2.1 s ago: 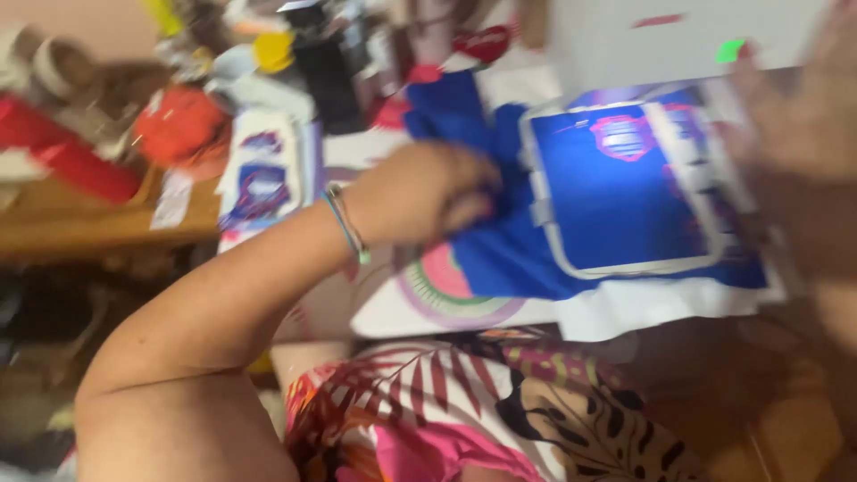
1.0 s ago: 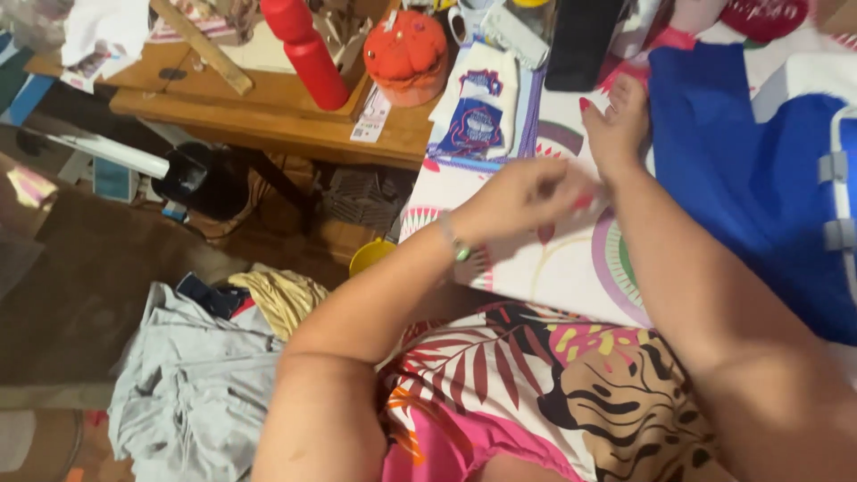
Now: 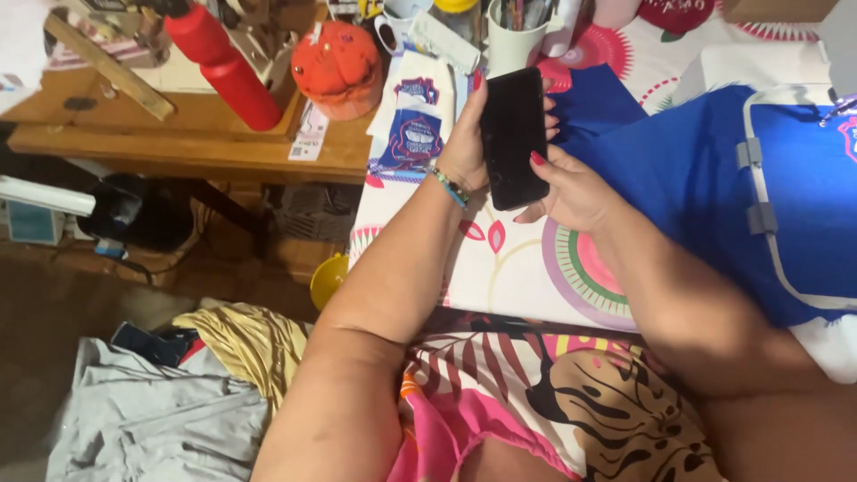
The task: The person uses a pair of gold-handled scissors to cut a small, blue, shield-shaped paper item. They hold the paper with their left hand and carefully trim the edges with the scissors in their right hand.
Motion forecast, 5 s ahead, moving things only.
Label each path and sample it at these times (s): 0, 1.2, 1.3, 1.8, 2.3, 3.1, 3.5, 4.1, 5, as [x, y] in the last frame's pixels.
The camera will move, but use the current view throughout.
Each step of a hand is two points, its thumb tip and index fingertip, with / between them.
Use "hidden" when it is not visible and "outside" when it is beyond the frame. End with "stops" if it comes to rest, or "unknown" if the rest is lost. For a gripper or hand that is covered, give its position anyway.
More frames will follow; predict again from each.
black smartphone: [516, 138] [519, 136] [519, 134] [528, 135] [513, 128] [536, 113] [528, 117] stops
left hand: [481, 83]/[542, 87] [471, 74]/[526, 69] [475, 74]/[520, 67] [489, 82]/[528, 69] [465, 69]/[511, 62] [517, 100]/[530, 90] [516, 103]/[521, 84] [503, 93]/[520, 85] [504, 92]/[525, 90]
right hand: [531, 159]/[512, 152] [503, 210]/[518, 164] [505, 207]/[519, 163] [528, 150]/[515, 155] [513, 175]/[514, 152] [564, 122]/[533, 122] [526, 168]/[517, 138] [538, 147]/[525, 137] [538, 143]/[524, 134]

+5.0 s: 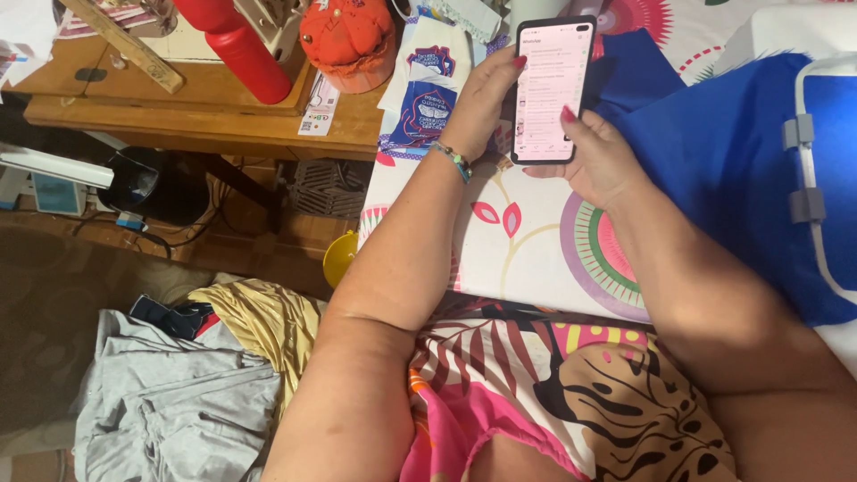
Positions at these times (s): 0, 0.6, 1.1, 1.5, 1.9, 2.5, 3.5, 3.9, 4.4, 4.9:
left hand: [524, 60]/[546, 58] [525, 61]/[545, 63] [527, 64]/[549, 54] [537, 79]/[550, 50] [534, 69]/[553, 52] [522, 60]/[539, 61] [523, 61]/[539, 60] [523, 58]/[540, 62] [498, 37]/[544, 63] [494, 34]/[544, 54]
right hand: [558, 117]/[543, 108] [556, 119]/[543, 109] [544, 143]/[537, 115] [546, 134]/[538, 113] [543, 138]/[542, 115] [539, 166]/[535, 115] [536, 167]/[536, 114] [536, 167]/[535, 113] [534, 166]/[535, 118] [534, 159]/[537, 117]

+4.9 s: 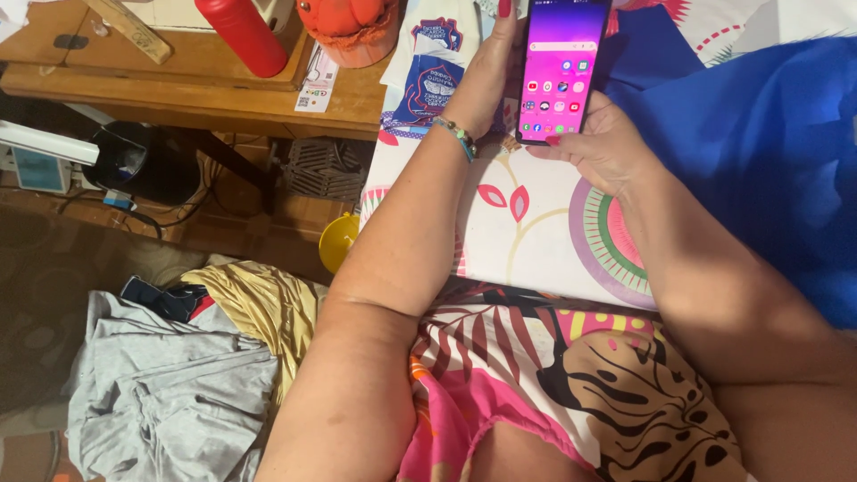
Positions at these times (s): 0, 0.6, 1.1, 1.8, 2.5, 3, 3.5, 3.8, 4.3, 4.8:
black smartphone: [560, 70] [561, 70] [574, 64] [569, 67] [555, 73] [562, 51] outside outside [598, 142] [573, 186]
left hand: [510, 4]/[561, 28] [536, 27]/[557, 41] [562, 77]/[578, 47] [551, 41]/[567, 45] [558, 36]/[556, 38] [602, 61]/[576, 41] outside [620, 1]/outside [579, 117]/[578, 84] [547, 151]/[593, 74]
right hand: [544, 142]/[548, 97] [547, 132]/[553, 98] [579, 91]/[568, 85] [580, 93]/[565, 89] [571, 100]/[554, 92] [584, 99]/[583, 63] [600, 255]/[594, 205] [635, 218]/[620, 181] [658, 182]/[616, 161] [624, 205]/[584, 203]

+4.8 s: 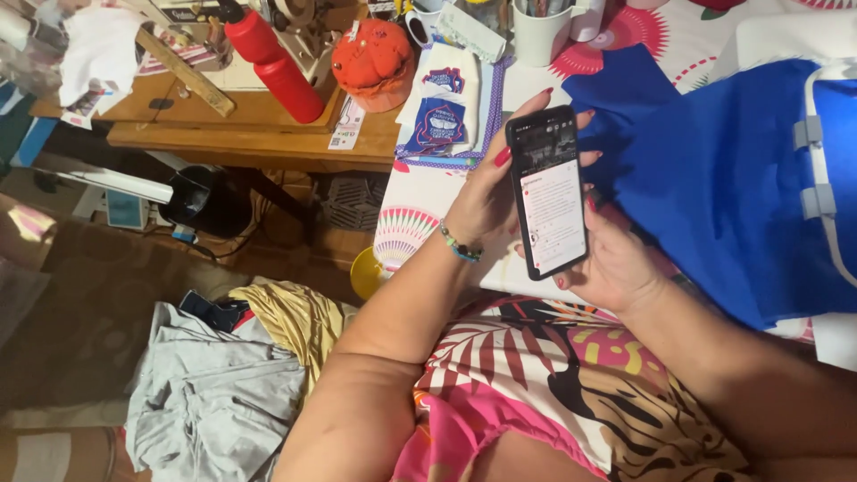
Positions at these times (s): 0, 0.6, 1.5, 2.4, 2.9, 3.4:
black smartphone: [549, 193] [547, 197] [587, 138] [552, 97] [534, 76] [534, 76]
left hand: [508, 157]/[545, 97] [515, 161]/[550, 111] [623, 149]/[584, 97] [572, 33]/[523, 14] unknown
right hand: [582, 202]/[548, 202] [581, 206]/[543, 212] [605, 191]/[605, 158] [569, 235]/[575, 188] [590, 229]/[594, 188] [652, 204]/[662, 163]

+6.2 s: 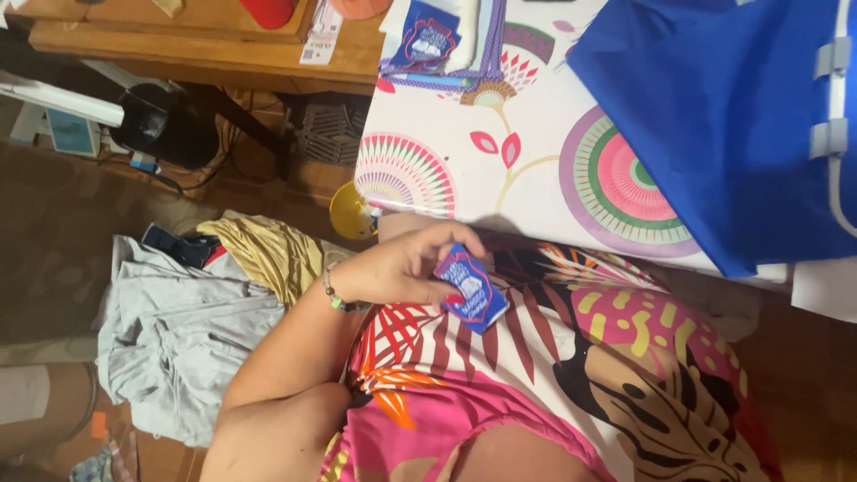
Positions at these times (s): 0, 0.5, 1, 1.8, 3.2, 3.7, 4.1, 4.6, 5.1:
blue shield-shaped embroidered patch: [470, 288] [440, 204] [461, 147] [504, 55] [491, 58] stops
gold-handled scissors: hidden hidden hidden [560, 107] [558, 112] [558, 117] [557, 118] [551, 121] [547, 119]
left hand: [457, 294]/[479, 253] [440, 196]/[442, 187] [459, 154]/[451, 143] [519, 70]/[519, 63] [511, 70]/[509, 61] stops

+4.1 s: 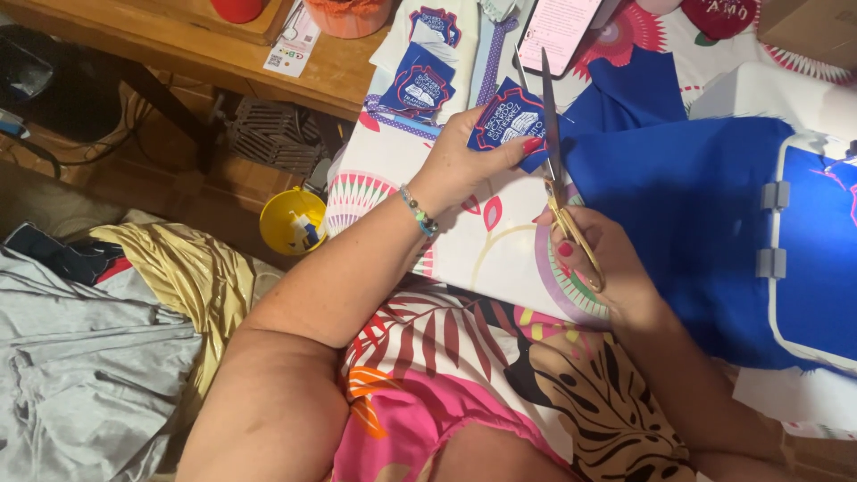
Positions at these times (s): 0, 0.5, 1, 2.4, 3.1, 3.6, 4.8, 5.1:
blue shield-shaped embroidered patch: [513, 123] [513, 126] [514, 127] [511, 131] [516, 139] [514, 142] stops
left hand: [538, 143]/[532, 131] [543, 145]/[537, 132] [539, 143]/[532, 134] [530, 135]/[527, 132] [534, 144]/[533, 145] stops
right hand: [560, 243]/[549, 220] [555, 243]/[539, 221] [549, 238]/[528, 216] [542, 244]/[532, 223] [549, 246]/[537, 225] [552, 250]/[550, 233] stops

